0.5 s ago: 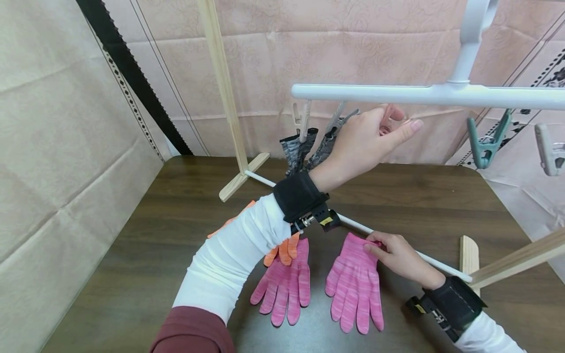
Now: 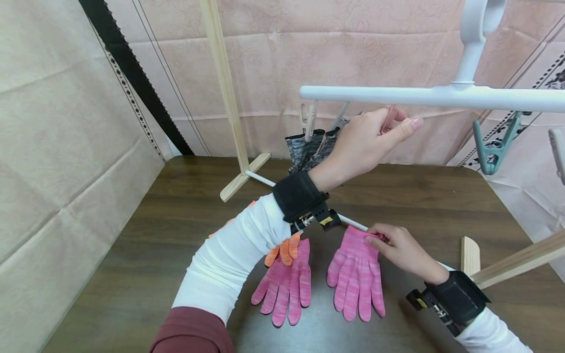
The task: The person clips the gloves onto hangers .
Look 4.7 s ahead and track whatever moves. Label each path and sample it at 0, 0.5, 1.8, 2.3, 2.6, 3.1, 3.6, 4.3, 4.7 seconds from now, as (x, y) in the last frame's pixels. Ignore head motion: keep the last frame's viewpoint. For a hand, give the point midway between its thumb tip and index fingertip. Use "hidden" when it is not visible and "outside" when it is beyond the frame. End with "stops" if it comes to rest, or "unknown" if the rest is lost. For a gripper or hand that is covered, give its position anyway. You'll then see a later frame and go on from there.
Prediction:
pink knit glove: (357, 269) (357, 252) (356, 220) (355, 209) (355, 204) (356, 197) (357, 192) (358, 185) (360, 183)
left hand: (410, 123) (410, 127) (405, 130) (401, 129) stops
right hand: (363, 242) (366, 227) (368, 197) (372, 187) (374, 179) (375, 170) (378, 163) (378, 153) (381, 148)

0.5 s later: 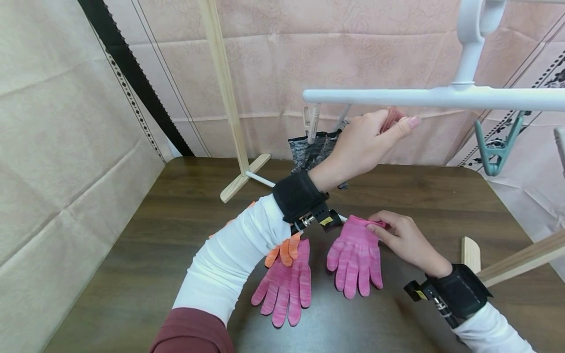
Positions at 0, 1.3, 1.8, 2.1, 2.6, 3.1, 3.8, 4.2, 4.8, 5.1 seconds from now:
pink knit glove: (357, 252) (355, 220) (354, 210) (355, 204) (355, 197) (356, 192) (357, 186) (359, 183) (361, 181) (364, 181)
left hand: (409, 127) (404, 130) (400, 130) (399, 129) (398, 128) (398, 128) (397, 128) (396, 127) (401, 132) (412, 127)
right hand: (365, 227) (368, 197) (371, 187) (373, 179) (375, 171) (377, 163) (377, 154) (380, 149) (383, 147) (385, 148)

